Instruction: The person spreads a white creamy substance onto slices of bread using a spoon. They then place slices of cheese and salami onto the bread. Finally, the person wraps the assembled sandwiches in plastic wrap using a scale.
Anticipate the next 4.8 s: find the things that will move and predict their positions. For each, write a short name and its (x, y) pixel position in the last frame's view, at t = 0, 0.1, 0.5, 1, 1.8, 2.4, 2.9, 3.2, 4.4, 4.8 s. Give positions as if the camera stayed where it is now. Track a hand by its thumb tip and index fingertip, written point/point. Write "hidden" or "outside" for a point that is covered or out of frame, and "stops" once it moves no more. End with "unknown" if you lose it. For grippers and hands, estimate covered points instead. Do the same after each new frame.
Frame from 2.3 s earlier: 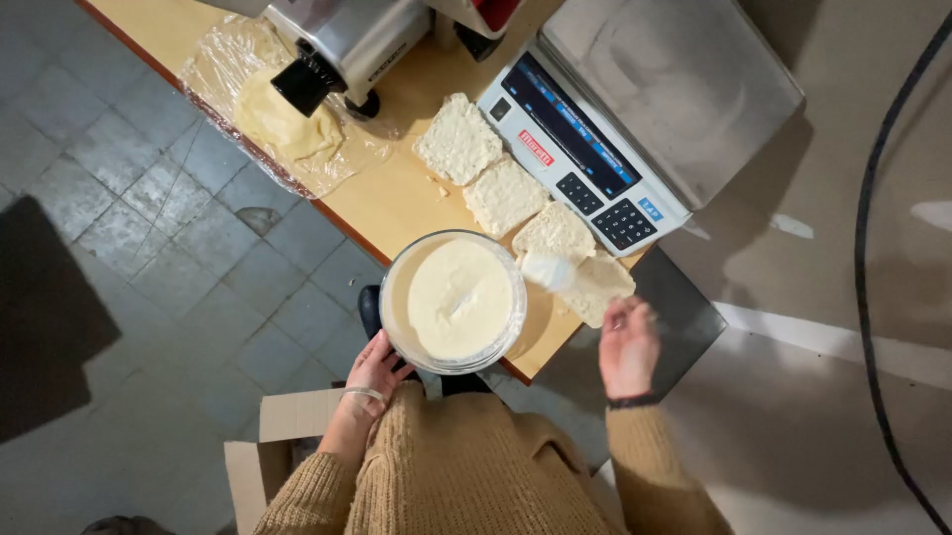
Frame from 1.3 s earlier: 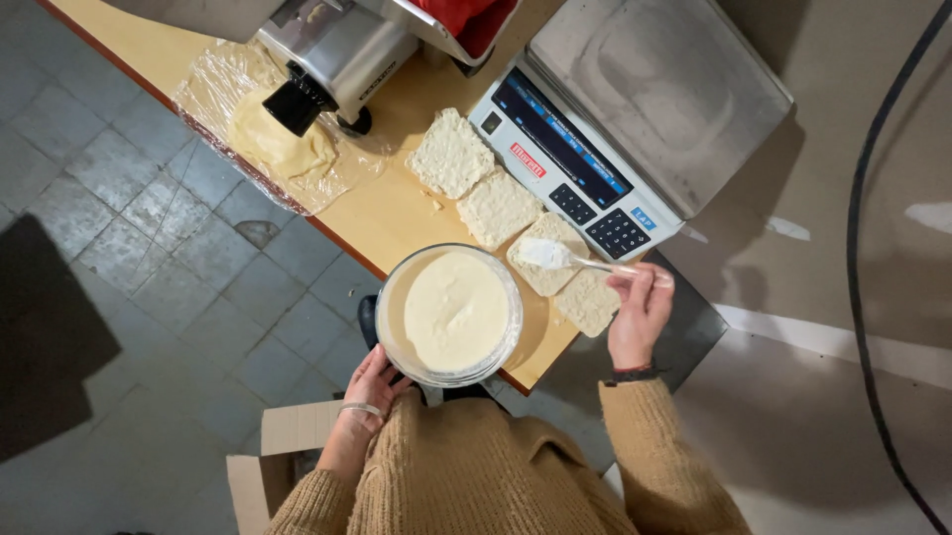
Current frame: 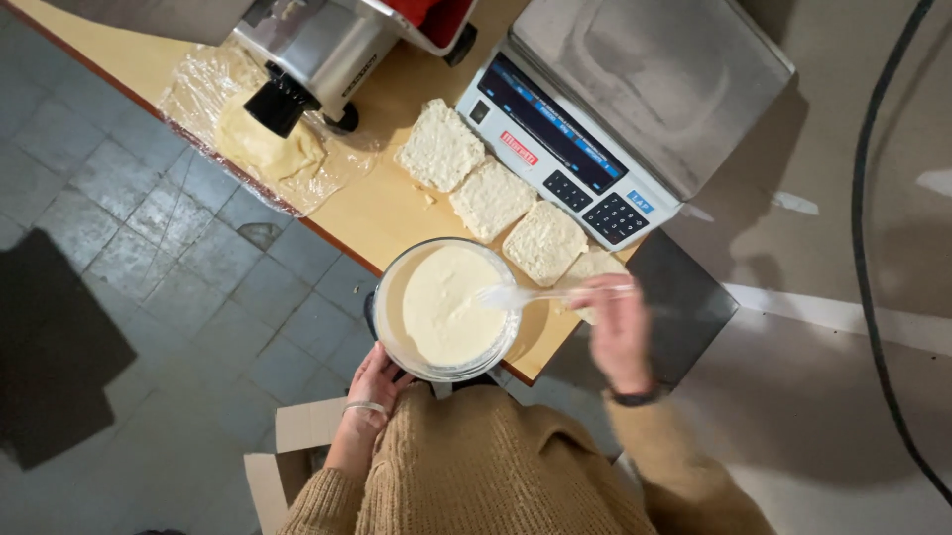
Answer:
clear-handled spreading utensil: (547, 294) (502, 311) (509, 317) (539, 308) (593, 243) (614, 255) (578, 287) (570, 300) (612, 273) (612, 259)
right hand: (599, 287)/(590, 282) (534, 298)/(526, 296) (536, 318)/(528, 313) (599, 305)/(591, 301) (619, 251)/(622, 249) (638, 263)/(641, 261) (577, 316)/(580, 306) (576, 337)/(580, 327) (663, 273)/(658, 275) (654, 250)/(653, 249)

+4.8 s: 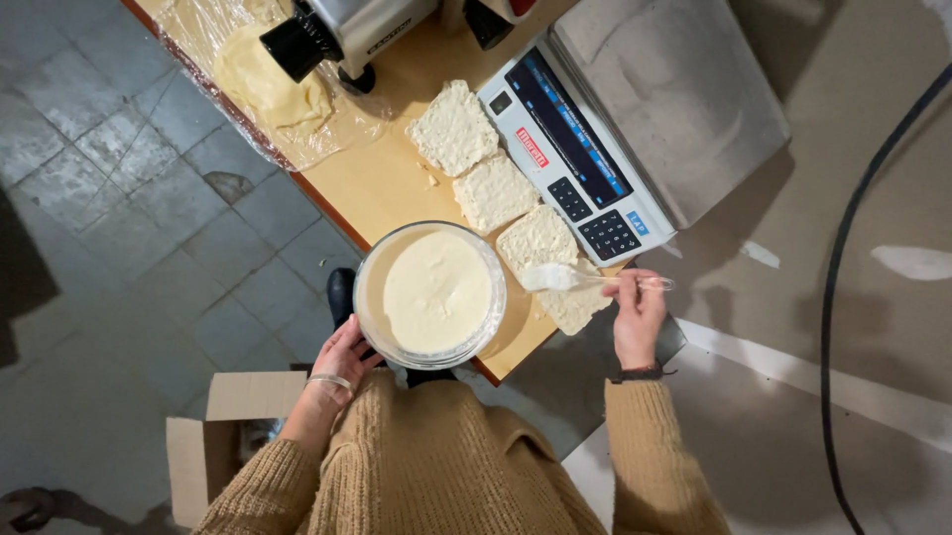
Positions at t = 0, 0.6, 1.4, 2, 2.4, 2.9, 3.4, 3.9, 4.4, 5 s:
clear-handled spreading utensil: (589, 279) (554, 283) (605, 259) (534, 297) (556, 295) (578, 276) (557, 276) (547, 249) (574, 263) (446, 328)
right hand: (630, 277)/(629, 277) (552, 304)/(550, 299) (629, 267)/(628, 265) (543, 326)/(538, 314) (572, 319)/(573, 312) (597, 290)/(597, 284) (580, 299)/(578, 294) (571, 256)/(571, 251) (597, 280)/(587, 278) (448, 375)/(445, 366)

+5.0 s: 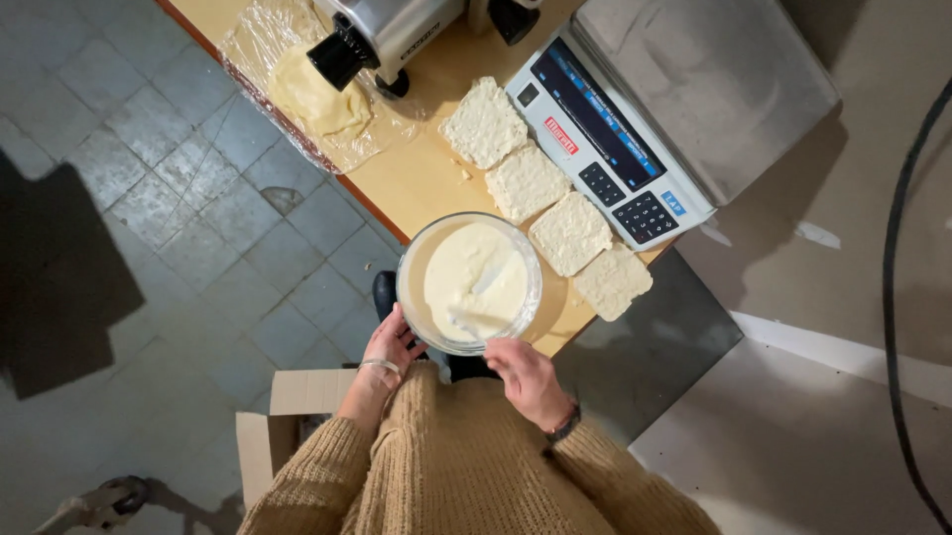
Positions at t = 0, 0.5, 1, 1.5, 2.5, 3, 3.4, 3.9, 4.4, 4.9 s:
clear-handled spreading utensil: (488, 315) (525, 300) (581, 312) (640, 307) (641, 307) (631, 323) (480, 321) (492, 321) (566, 317) (648, 330)
right hand: (491, 361)/(488, 352) (539, 306)/(538, 301) (630, 325)/(621, 322) (681, 322)/(677, 317) (638, 330)/(640, 320) (633, 350)/(637, 341) (490, 351)/(479, 345) (495, 349)/(490, 345) (606, 329)/(596, 327) (690, 351)/(682, 347)

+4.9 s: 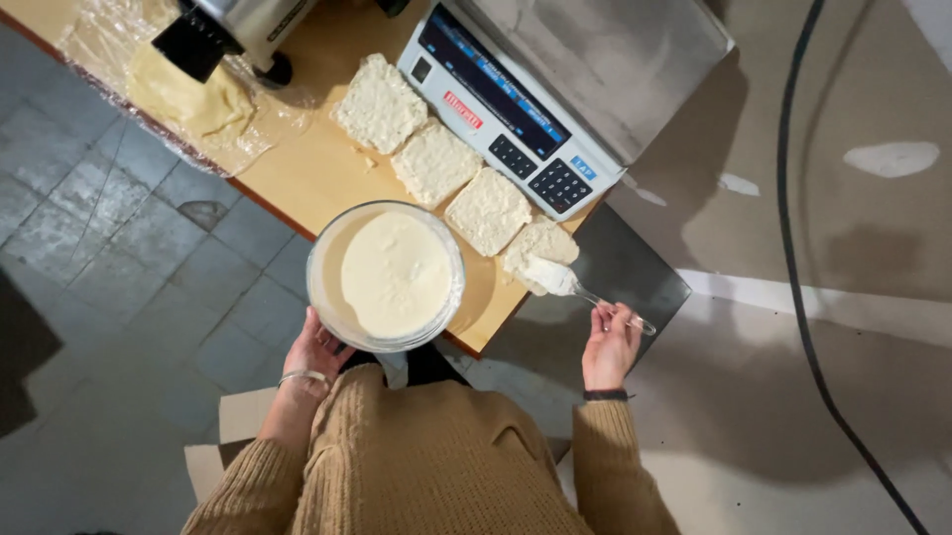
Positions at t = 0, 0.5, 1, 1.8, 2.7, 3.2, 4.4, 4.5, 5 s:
clear-handled spreading utensil: (586, 296) (602, 304) (589, 294) (559, 295) (412, 320) (428, 313) (411, 292) (439, 274) (441, 285)
right hand: (627, 309)/(620, 307) (640, 318)/(637, 312) (621, 305)/(620, 299) (557, 318)/(561, 311) (435, 345)/(416, 339) (438, 316)/(437, 311) (427, 291)/(421, 294) (459, 275)/(454, 271) (454, 288)/(445, 286)

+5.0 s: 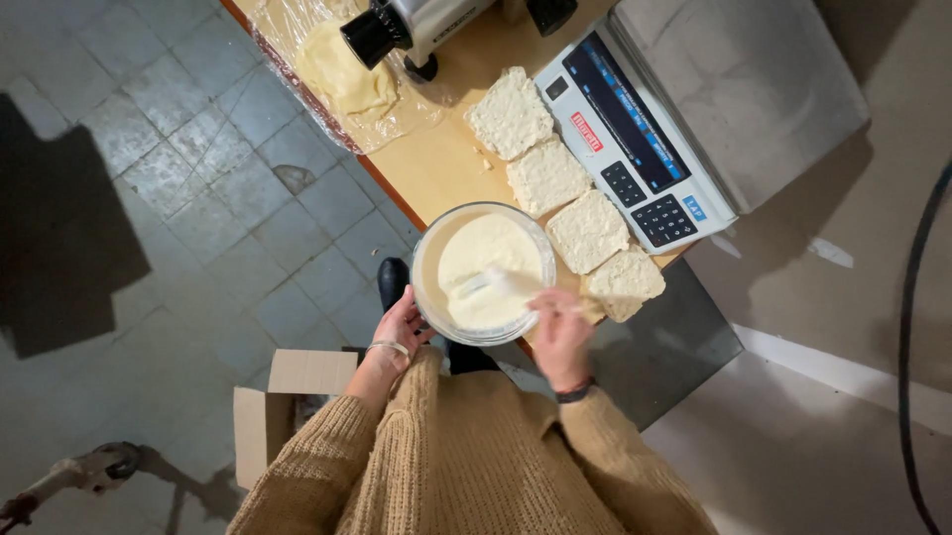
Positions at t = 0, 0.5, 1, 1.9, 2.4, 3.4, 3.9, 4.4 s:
clear glass bowl of white cream: (483, 273) (479, 274) (468, 270) (459, 274) stops
clear-handled spreading utensil: (535, 294) (513, 323) (662, 324) (676, 319) (709, 346) (680, 314) (657, 341) (640, 354)
left hand: (406, 287)/(425, 292) (402, 284)/(423, 290) (394, 281)/(413, 289) (389, 284)/(408, 290) stops
right hand: (548, 300)/(539, 296) (515, 349)/(510, 343) (697, 352)/(695, 346) (705, 342)/(702, 343) (730, 373)/(732, 371) (703, 336)/(703, 335) (673, 370)/(678, 363) (631, 378)/(644, 375)

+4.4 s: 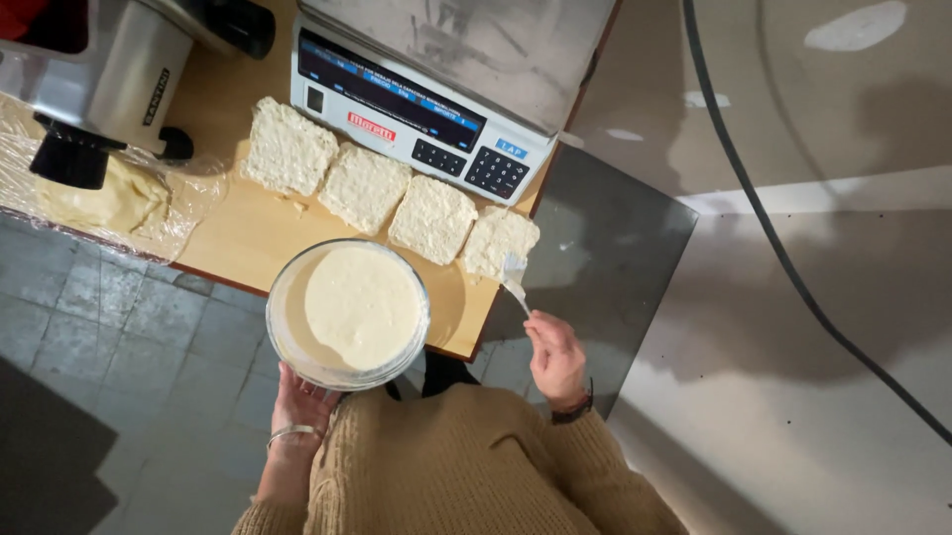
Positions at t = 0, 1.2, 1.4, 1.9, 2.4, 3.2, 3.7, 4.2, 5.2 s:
clear glass bowl of white cream: (348, 314) (356, 314) (356, 314) (351, 314) (348, 311) (273, 318) outside outside outside
clear-handled spreading utensil: (524, 303) (549, 249) (530, 272) (538, 268) (553, 262) (222, 421) (43, 428) outside outside
left hand: (278, 365)/(308, 355) (286, 363)/(315, 354) (288, 363)/(317, 356) (316, 377)/(316, 353) (323, 378)/(320, 348) (257, 406)/(251, 380) outside outside outside
right hand: (530, 329)/(535, 322) (578, 254)/(579, 251) (557, 273)/(556, 272) (552, 293)/(554, 284) (581, 271)/(581, 266) (263, 461)/(230, 458) outside outside outside/(6, 228)

